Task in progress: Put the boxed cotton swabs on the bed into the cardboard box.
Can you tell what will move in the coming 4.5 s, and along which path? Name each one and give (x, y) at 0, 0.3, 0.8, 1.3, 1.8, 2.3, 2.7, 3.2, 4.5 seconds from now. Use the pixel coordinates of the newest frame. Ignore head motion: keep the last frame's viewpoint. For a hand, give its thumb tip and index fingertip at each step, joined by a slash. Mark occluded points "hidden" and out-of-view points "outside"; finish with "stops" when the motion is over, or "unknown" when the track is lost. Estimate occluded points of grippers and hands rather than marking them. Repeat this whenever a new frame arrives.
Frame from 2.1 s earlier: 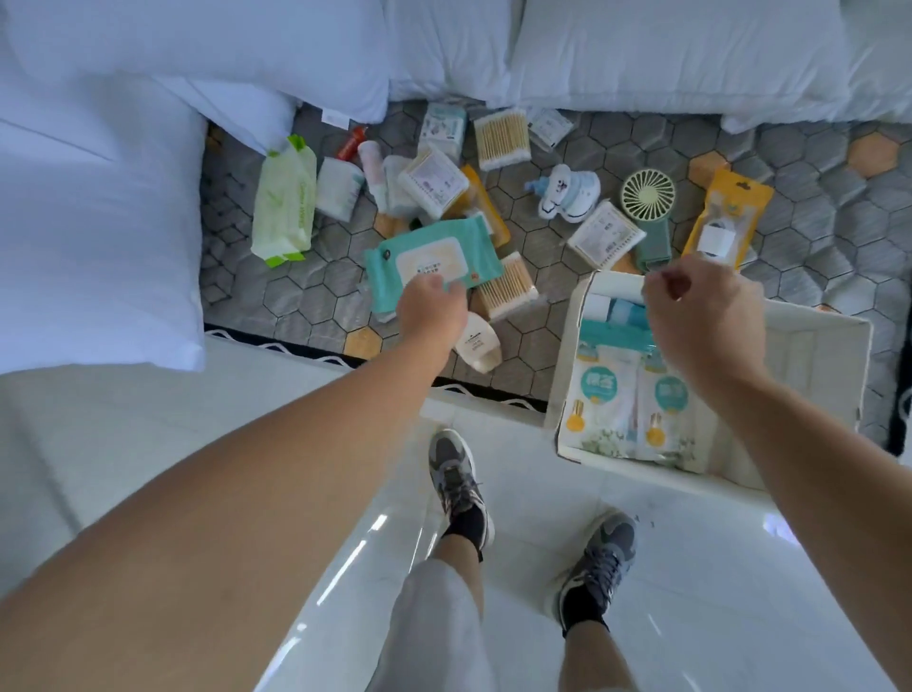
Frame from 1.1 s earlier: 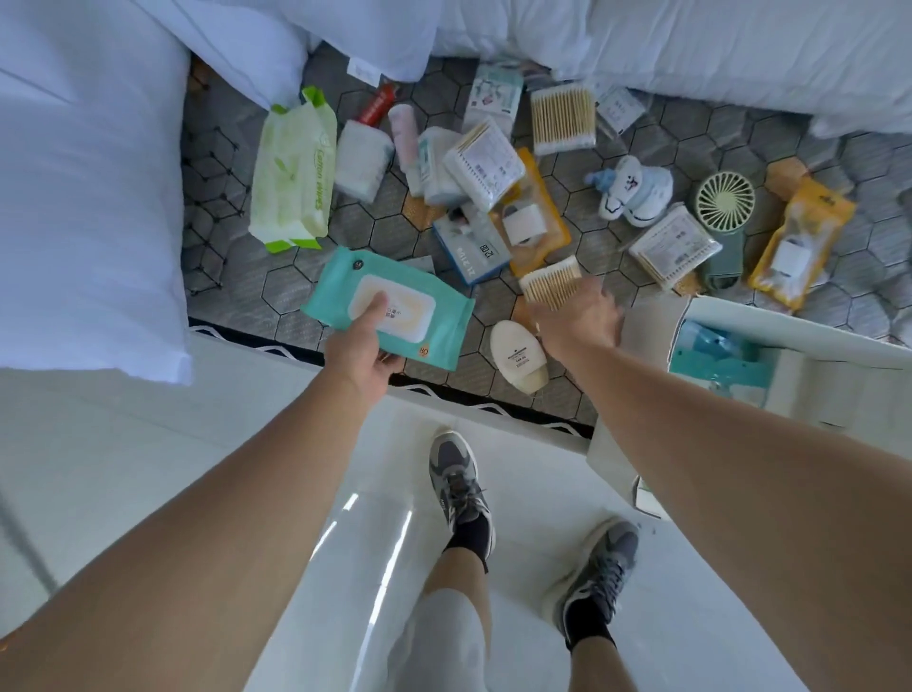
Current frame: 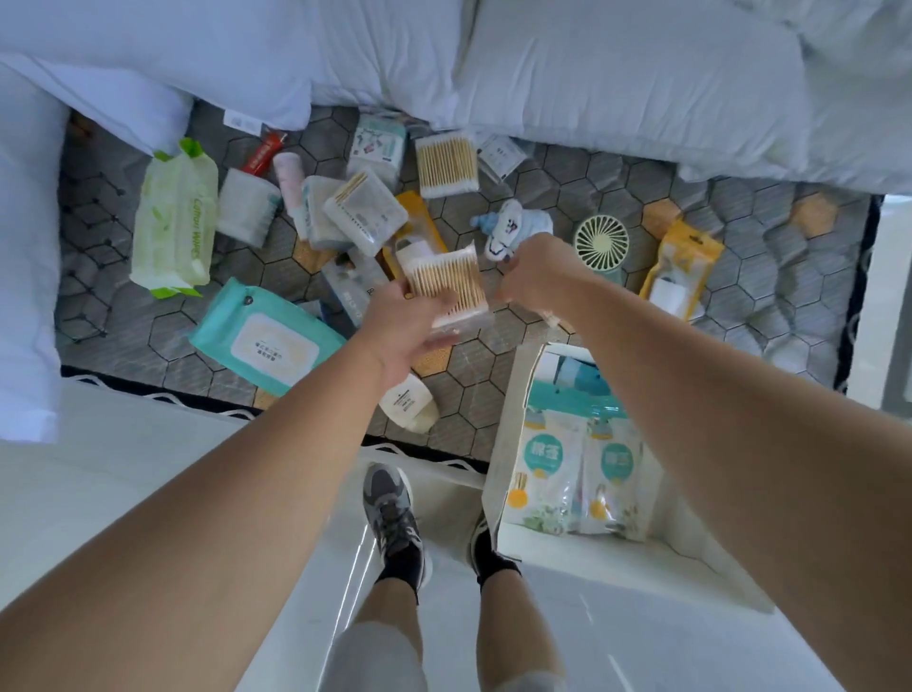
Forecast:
clear pack of wooden cotton swabs: (446, 287) (454, 278) (470, 282) (515, 260) (571, 263) (561, 281) (540, 282) (561, 275) (705, 337)
clear pack of wooden cotton swabs: (572, 282) (577, 281) (557, 258) (594, 261) (649, 273) (633, 278) (600, 260) (605, 255) (768, 330)
clear pack of wooden cotton swabs: (446, 164) (446, 164) (446, 164) (446, 164) (446, 164) (446, 164) (446, 164) (446, 146) (581, 335)
left hand: (458, 297)/(450, 285) (465, 289)/(460, 272) (444, 293)/(464, 277) (545, 284)/(473, 213) (596, 277)/(588, 247) (575, 258)/(579, 261) (544, 255)/(535, 257) (498, 175)/(452, 151) (589, 346)/(565, 319)
right hand: (506, 288)/(521, 278) (527, 300)/(550, 250) (566, 268)/(561, 255) (601, 269)/(596, 255) (627, 251)/(609, 268) (621, 266)/(613, 269) (544, 280)/(558, 261) (556, 275)/(567, 263) (717, 342)/(690, 311)

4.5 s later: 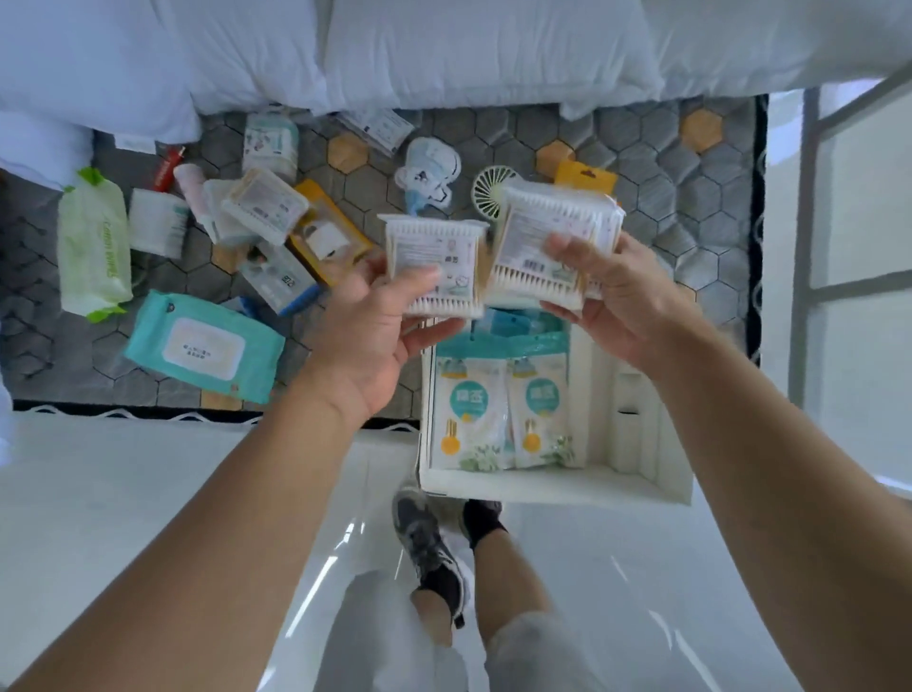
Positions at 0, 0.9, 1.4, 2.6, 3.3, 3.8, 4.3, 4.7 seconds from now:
clear pack of wooden cotton swabs: (549, 248) (524, 351) (535, 339) stops
clear pack of wooden cotton swabs: (596, 228) (572, 348) (579, 340) (540, 399) hidden hidden hidden hidden
clear pack of wooden cotton swabs: (433, 267) (467, 332) (471, 326) stops
clear pack of wooden cotton swabs: (265, 205) (265, 205) (265, 205) (265, 205) (265, 205) (255, 200) (296, 222) (308, 242)
left hand: (437, 275)/(425, 258) (485, 387)/(472, 324) (529, 376)/(529, 320) (522, 420)/(521, 361) (305, 336)/(281, 304) (188, 340)/(164, 297) (179, 299)/(169, 274) (214, 205)/(195, 217)
right hand: (547, 247)/(537, 229) (521, 348)/(533, 342) (573, 312)/(557, 325) (548, 387)/(573, 396) (374, 314)/(384, 298) (202, 243)/(232, 168) (249, 215)/(269, 208) (278, 247)/(295, 242)

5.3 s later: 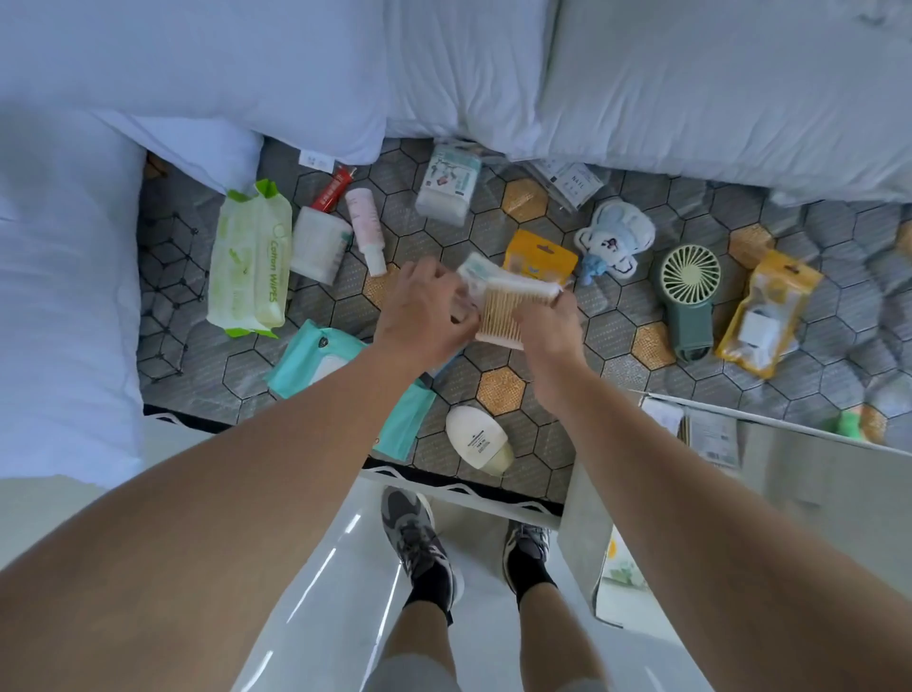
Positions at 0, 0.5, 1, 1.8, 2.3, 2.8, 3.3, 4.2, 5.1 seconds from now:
clear pack of wooden cotton swabs: hidden hidden hidden hidden (734, 523) (734, 523) (734, 523) (734, 523) (704, 523)
clear pack of wooden cotton swabs: (513, 310) (515, 318) (575, 323) (708, 522) (696, 572) (668, 567) (663, 555) (690, 571) (651, 572)
white and teal cotton swab box: (477, 278) (494, 279) (474, 280) (684, 553) (667, 506) (677, 514) (642, 497) stops
left hand: (475, 310)/(457, 296) (516, 297)/(485, 278) (471, 273)/(463, 258) (718, 540)/(692, 501) (668, 495)/(659, 464) (663, 541)/(654, 500) (622, 547)/(662, 486) (681, 609)/(707, 532) (644, 559)/(640, 532)
right hand: (523, 313)/(535, 293) (513, 285)/(515, 298) (569, 311)/(559, 310) (730, 541)/(741, 540) (735, 593)/(752, 597) (719, 587)/(710, 576) (704, 578)/(716, 582) (730, 546)/(727, 516) (700, 539)/(734, 486)

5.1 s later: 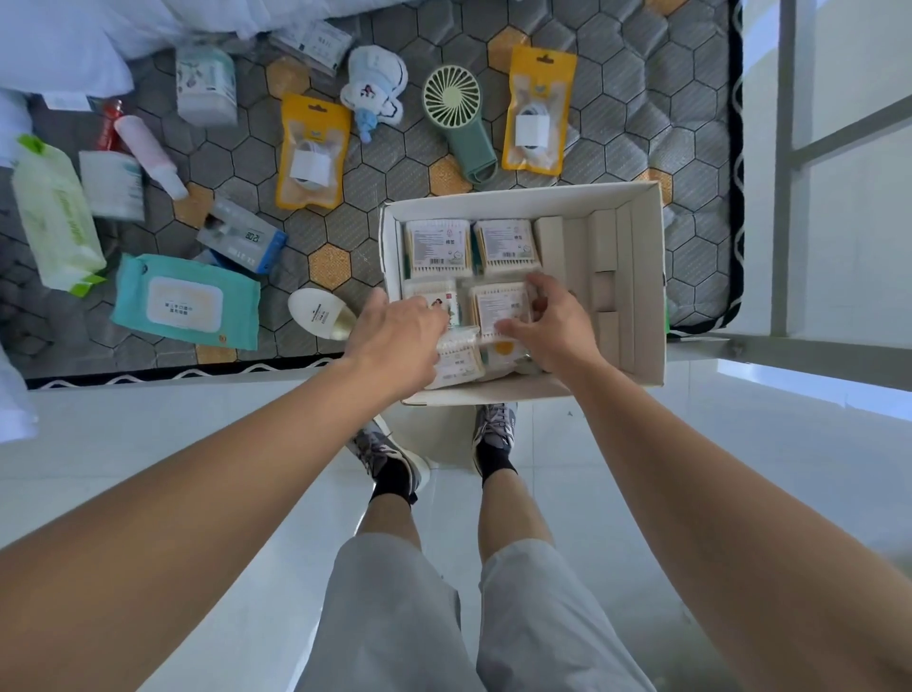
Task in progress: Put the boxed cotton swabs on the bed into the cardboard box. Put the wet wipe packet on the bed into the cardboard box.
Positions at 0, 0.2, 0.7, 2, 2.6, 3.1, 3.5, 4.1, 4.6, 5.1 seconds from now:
green wet wipe packet: (58, 217) (58, 217) (58, 217) (58, 217) (58, 217) (58, 217) (65, 206) (41, 248) (64, 253) (26, 224)
clear pack of wooden cotton swabs: (502, 310) (505, 308) (524, 334) (517, 351) (518, 359) stops
clear pack of wooden cotton swabs: (455, 358) (455, 353) hidden (501, 296) (489, 295) stops
white and teal cotton swab box: (111, 185) (111, 185) (111, 185) (111, 185) (111, 185) (111, 185) (111, 185) (115, 179) (123, 191) (138, 186)
left hand: (438, 348)/(436, 329) (431, 343)/(432, 330) (510, 313)/(509, 319) (484, 320)/(501, 278) (402, 290)/(398, 287) (169, 281)/(178, 286) (109, 213)/(27, 196) (56, 254)/outside (56, 232)/(50, 257) (30, 222)/(15, 209)
right hand: (498, 322)/(526, 272) (501, 319)/(534, 282) (533, 299)/(524, 323) (513, 339)/(531, 321) (499, 283)/(519, 307) (263, 298)/(283, 306) (151, 249)/(159, 252) (80, 237)/(79, 155) (119, 217)/(77, 146) (85, 137)/(83, 171)

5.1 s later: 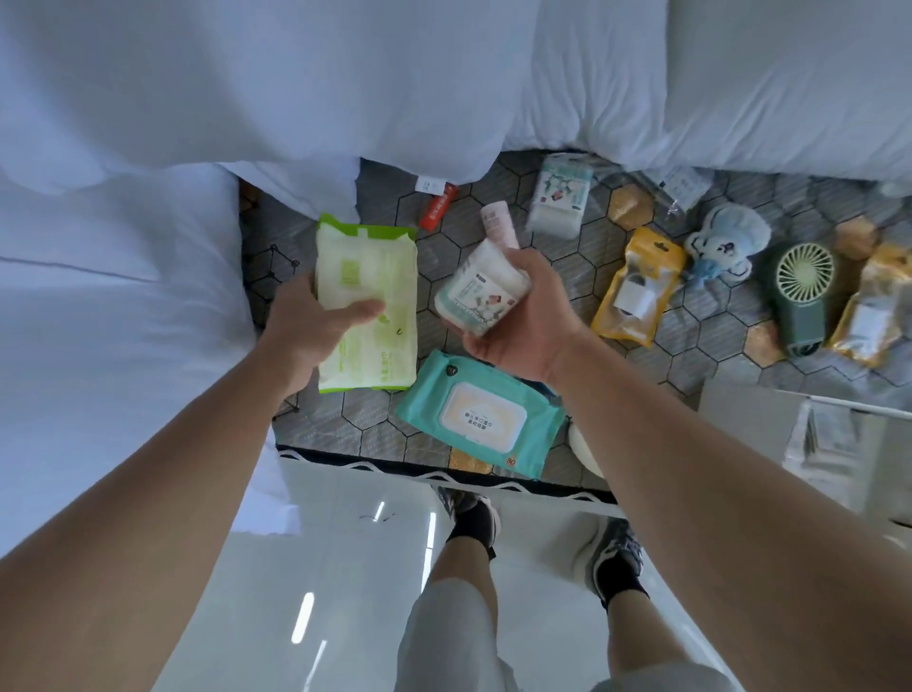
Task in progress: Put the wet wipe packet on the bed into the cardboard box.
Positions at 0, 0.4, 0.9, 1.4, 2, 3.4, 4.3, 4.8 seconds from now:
green wet wipe packet: (366, 305) (542, 294) (844, 429) (836, 485) outside outside outside outside
white and teal cotton swab box: (482, 288) (676, 315) outside (820, 581) (805, 572) stops
left hand: (383, 310)/(367, 290) (565, 315)/(550, 276) (895, 464)/(840, 401) (886, 510)/(833, 451) outside (876, 550)/(865, 529) (590, 353)/(527, 352) (533, 380)/(468, 359)
right hand: (498, 252)/(464, 276) (679, 288)/(638, 311) outside (828, 592)/(810, 536) outside outside/(886, 505) (682, 428)/(668, 423) (530, 430)/(544, 421)

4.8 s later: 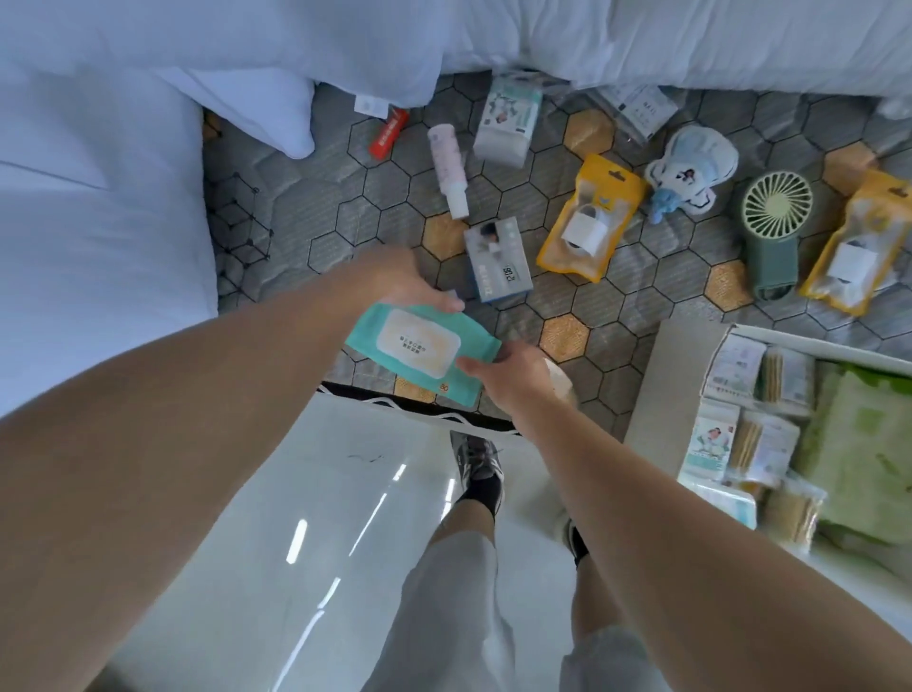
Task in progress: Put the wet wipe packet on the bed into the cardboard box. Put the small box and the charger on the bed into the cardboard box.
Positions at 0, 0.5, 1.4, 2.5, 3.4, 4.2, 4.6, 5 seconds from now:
teal wet wipe packet: (422, 347) (446, 339) (906, 466) (877, 457) (890, 436) stops
white and teal cotton swab box: (507, 120) (507, 120) (507, 120) (507, 120) (507, 120) (515, 108) (532, 151) (443, 202)
left hand: (464, 306)/(412, 288) (414, 356)/(418, 325) (870, 444)/(860, 419) (870, 446)/(830, 417) (707, 382)/(704, 326) (533, 133)/(500, 98) (570, 174)/(528, 160) (455, 207)/(419, 186)
right hand: (460, 356)/(484, 352) (481, 326)/(504, 311) outside (856, 487)/(909, 441) (808, 406)/(813, 381) (624, 228)/(619, 220) (625, 141)/(628, 129) (610, 142)/(630, 108)

